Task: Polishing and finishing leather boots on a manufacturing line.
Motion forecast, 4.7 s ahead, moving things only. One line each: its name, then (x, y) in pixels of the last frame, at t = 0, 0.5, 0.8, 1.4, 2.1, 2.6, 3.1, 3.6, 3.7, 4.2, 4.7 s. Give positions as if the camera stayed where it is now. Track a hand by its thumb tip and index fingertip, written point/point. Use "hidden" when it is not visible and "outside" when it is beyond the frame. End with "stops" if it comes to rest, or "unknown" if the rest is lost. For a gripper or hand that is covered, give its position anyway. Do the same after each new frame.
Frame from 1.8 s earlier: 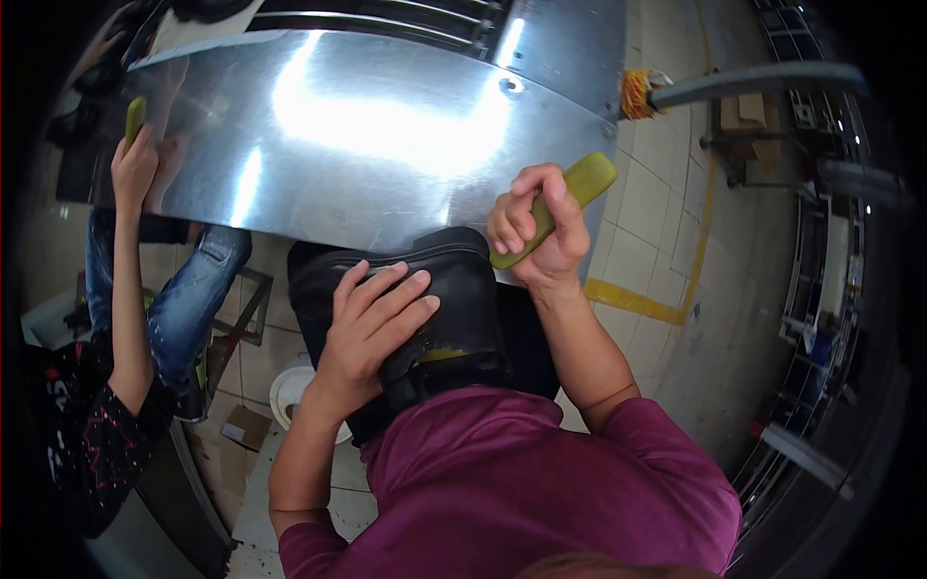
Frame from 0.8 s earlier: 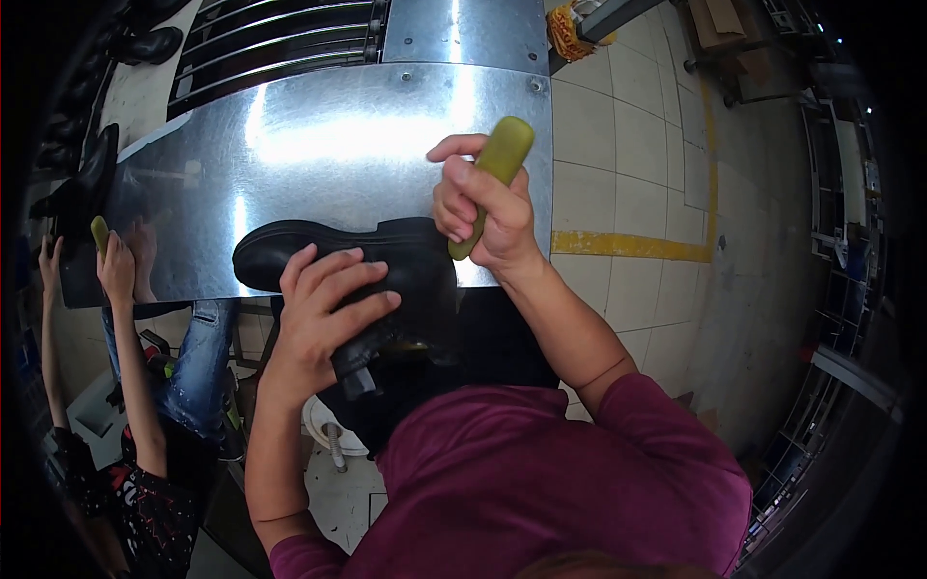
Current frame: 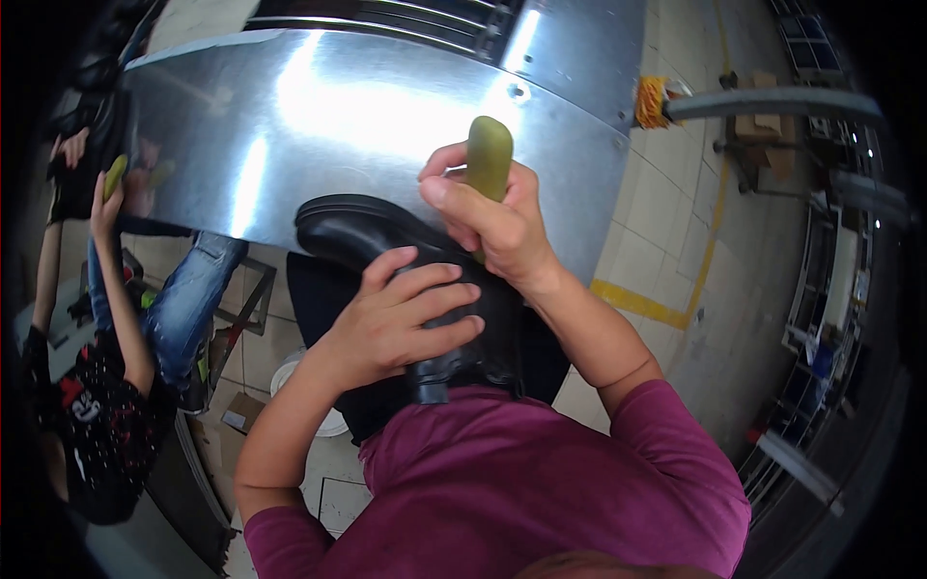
olive-green polishing stick: (487, 181) (388, 152) (300, 131) (237, 178) (512, 234) (473, 224) (457, 225) (425, 230) (471, 218) (503, 268) (518, 245)
black leather ankle boot: (427, 287) (418, 275) (417, 279) (412, 281) (396, 333) (394, 339) (394, 344) (395, 347) (401, 342) (397, 340) (393, 344)
left hand: (438, 333)/(472, 327) (450, 337)/(481, 332) (450, 336)/(481, 328) (447, 335)/(485, 329) (392, 363)/(369, 332) (383, 370)/(365, 338) (387, 369)/(373, 338) (393, 368)/(381, 338) (391, 364)/(380, 336) (384, 367)/(372, 338) (386, 369)/(365, 336)
right hand: (432, 183)/(424, 179) (332, 146)/(343, 143) (251, 139)/(268, 134) (194, 190)/(212, 179) (494, 185)/(452, 175) (458, 186)/(443, 215) (432, 191)/(421, 219) (401, 210)/(401, 237) (456, 185)/(437, 217) (467, 239)/(456, 256) (512, 208)/(495, 233)

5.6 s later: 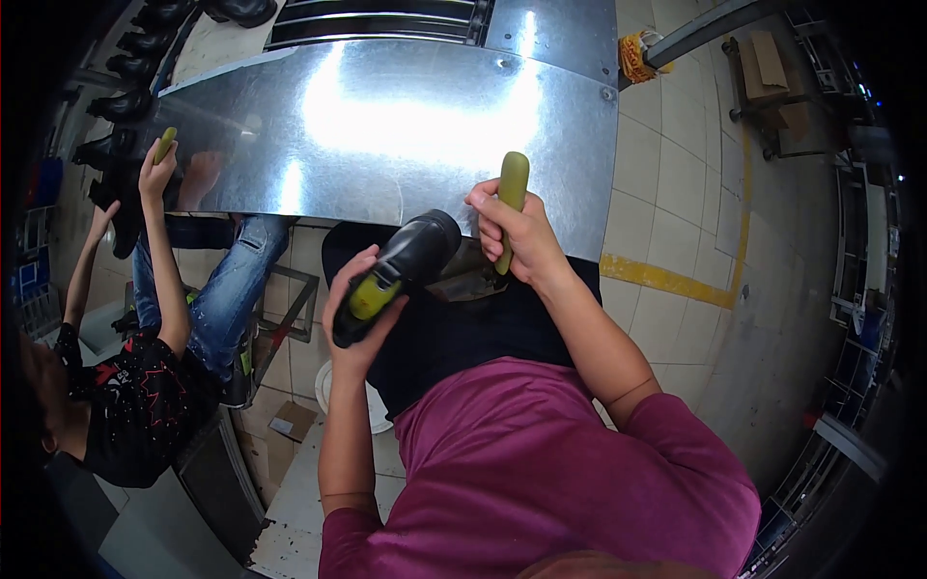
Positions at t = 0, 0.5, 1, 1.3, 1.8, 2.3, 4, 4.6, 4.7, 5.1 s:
olive-green polishing stick: (508, 211) (577, 181) (574, 187) (560, 192) (494, 157) (443, 214) (518, 185) (524, 155) (506, 139) (465, 116)
black leather ankle boot: (398, 271) (441, 297) (428, 292) (414, 291) (415, 299) (414, 297) (411, 286) (412, 226) stops
left hand: (404, 301)/(374, 259) (434, 326)/(420, 297) (423, 322)/(404, 291) (415, 312)/(386, 283) (402, 320)/(379, 298) (401, 309)/(388, 291) (412, 300)/(394, 270) (392, 247)/(391, 219) (393, 250)/(389, 224) (403, 252)/(396, 224)
right hand: (477, 191)/(474, 199) (554, 157)/(550, 158) (555, 164)/(548, 163) (544, 164)/(540, 151) (491, 122)/(462, 138) (404, 247)/(411, 217) (510, 153)/(498, 160) (501, 122)/(486, 129) (478, 109)/(468, 120) (427, 101)/(427, 112)

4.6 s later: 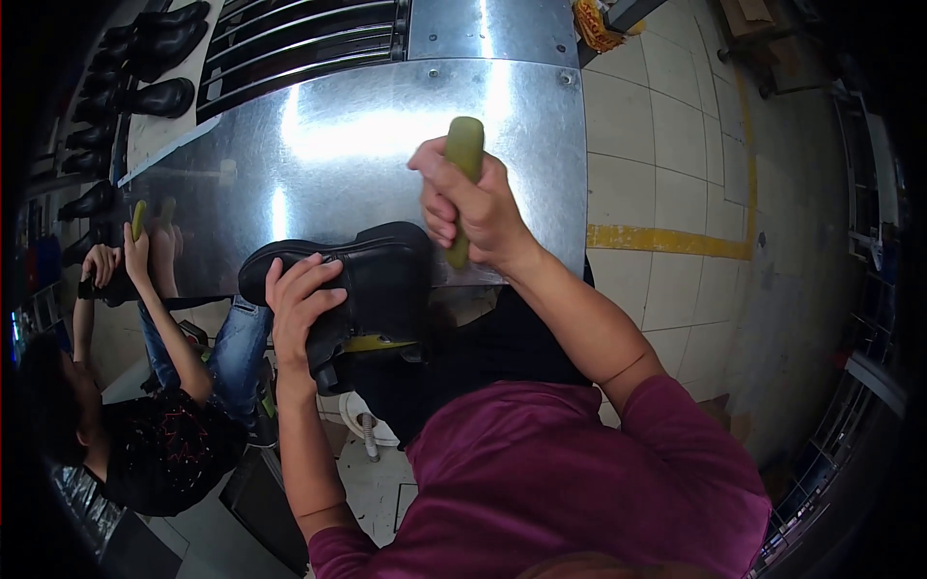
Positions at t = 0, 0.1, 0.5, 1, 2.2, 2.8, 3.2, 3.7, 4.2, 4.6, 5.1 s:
olive-green polishing stick: (461, 191) (434, 181) (382, 166) (336, 182) (475, 251) (473, 251) (407, 218) (376, 244) (500, 290) (621, 288) (646, 272)
black leather ankle boot: (362, 292) (364, 293) (358, 294) (349, 291) (387, 340) (391, 342) (392, 340) (393, 350) (427, 377) (476, 372) (494, 346)
left hand: (347, 318)/(339, 292) (349, 321)/(339, 297) (357, 323)/(343, 298) (357, 318)/(348, 304) (377, 365)/(354, 348) (377, 364)/(355, 351) (373, 354)/(353, 334) (369, 351)/(352, 335) (397, 386)/(387, 364) (445, 372)/(432, 351) (480, 360)/(462, 318)
right hand: (423, 162)/(413, 169) (391, 157)/(387, 168) (336, 161)/(344, 169) (301, 214)/(321, 203) (436, 237)/(442, 232) (436, 242)/(441, 236) (371, 196)/(370, 198) (328, 262)/(340, 253) (460, 272)/(452, 264) (578, 277)/(561, 243) (615, 241)/(601, 224)

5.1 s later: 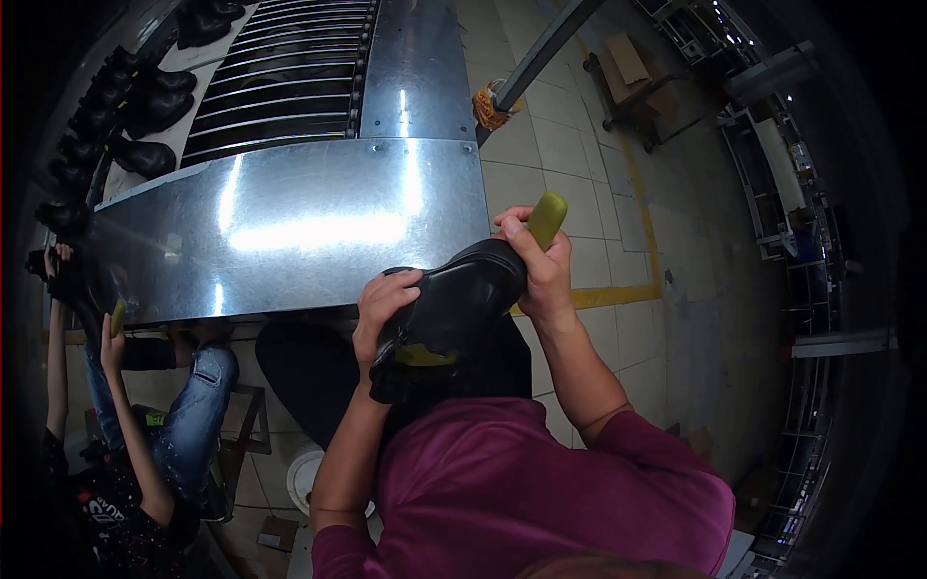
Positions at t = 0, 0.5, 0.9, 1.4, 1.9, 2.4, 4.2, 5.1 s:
olive-green polishing stick: (539, 240) (540, 244) (548, 243) (486, 317) (433, 281) (449, 279) (391, 230) (389, 248)
black leather ankle boot: (442, 316) (447, 316) (452, 317) (393, 340) (351, 349) (385, 328) hidden hidden
black leather ankle boot: (143, 158) (143, 158) (143, 158) (143, 158) (143, 158) (143, 158) (143, 158) (130, 208)
left hand: (433, 329)/(416, 293) (439, 331)/(415, 293) (426, 322)/(425, 297) (399, 377)/(388, 352) (371, 404)/(349, 371) (404, 402)/(360, 361) unknown
right hand: (512, 221)/(502, 219) (513, 222)/(504, 222) (522, 227)/(509, 224) (448, 308)/(443, 287) (403, 267)/(399, 253) (424, 277)/(407, 258) (367, 214)/(354, 211) (366, 265)/(352, 249)

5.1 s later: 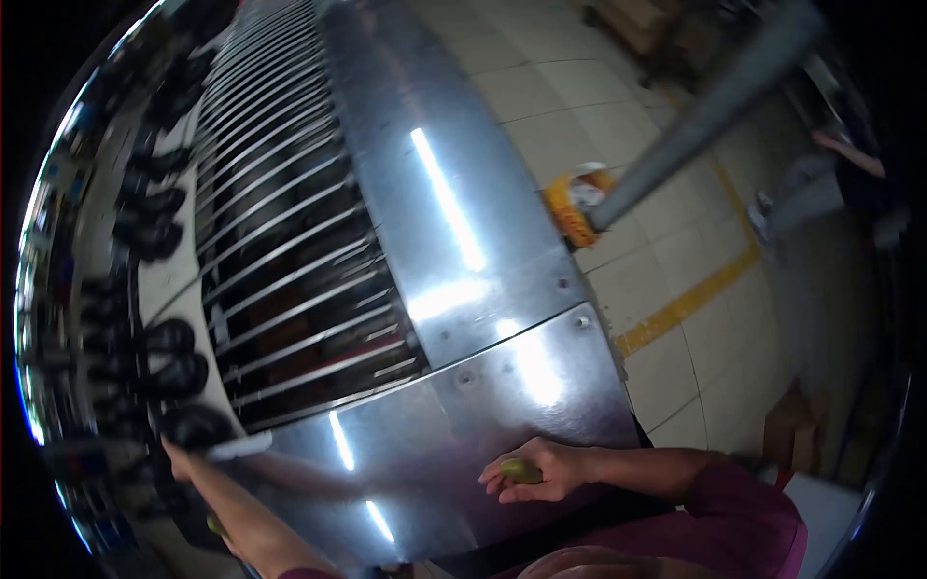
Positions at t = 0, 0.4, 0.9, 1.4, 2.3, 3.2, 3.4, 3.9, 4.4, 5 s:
olive-green polishing stick: (521, 470) (522, 466) (541, 459) (529, 488) (527, 493) (528, 484) (532, 486) (501, 478) (493, 450) (464, 445)
black leather ankle boot: (188, 430) (211, 366) (474, 197) stops
black leather ankle boot: (171, 376) (171, 376) (171, 376) (161, 393) (408, 170) stops
black leather ankle boot: (159, 339) (159, 339) (159, 339) (159, 339) hidden (139, 350) (148, 343) (152, 363) (386, 530) (430, 506)
left hand: (165, 423)/(177, 433) (188, 355)/(179, 351) (364, 189)/(319, 187) (149, 378)/(139, 408) (159, 300)/(143, 346) (141, 324)/(147, 354) (144, 323)/(155, 342) (154, 365)/(162, 350) (326, 538)/(358, 463) (379, 497)/(388, 451)
right hand: (507, 503)/(482, 488) (505, 494)/(484, 480) (523, 488)/(500, 471) (513, 516)/(491, 495) (514, 508)/(492, 492) (511, 511)/(489, 490) (519, 509)/(491, 490) (491, 505)/(473, 485) (465, 475)/(449, 460) (438, 456)/(447, 450)

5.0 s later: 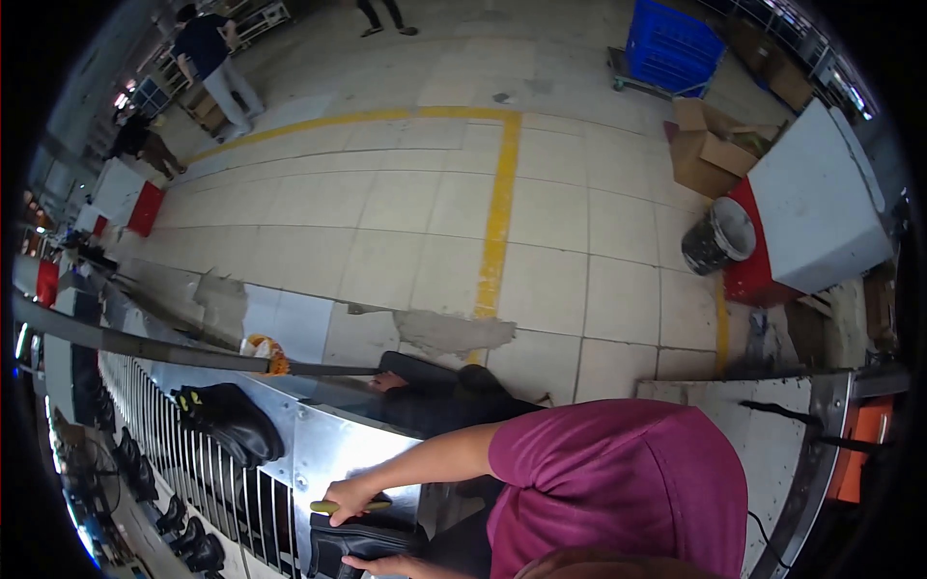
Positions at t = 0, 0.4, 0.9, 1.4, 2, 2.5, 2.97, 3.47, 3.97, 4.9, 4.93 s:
olive-green polishing stick: (349, 507) (355, 494) (357, 497) (357, 495) (357, 493) (356, 497) (347, 491) (319, 477) (289, 508) (306, 512) (305, 512)
black leather ankle boot: (359, 547) (358, 536) (361, 538) (361, 532) (363, 530) (364, 536) (378, 529) stops
left hand: (346, 558)/(351, 534) (349, 554)/(353, 532) (355, 553)/(357, 533) (354, 552)/(355, 532) (357, 545)/(356, 530) (357, 552)/(358, 533) (375, 541)/(381, 528) (376, 542)/(377, 531) (380, 533)/(380, 528) (379, 534)/(372, 534) (379, 534)/(371, 534)

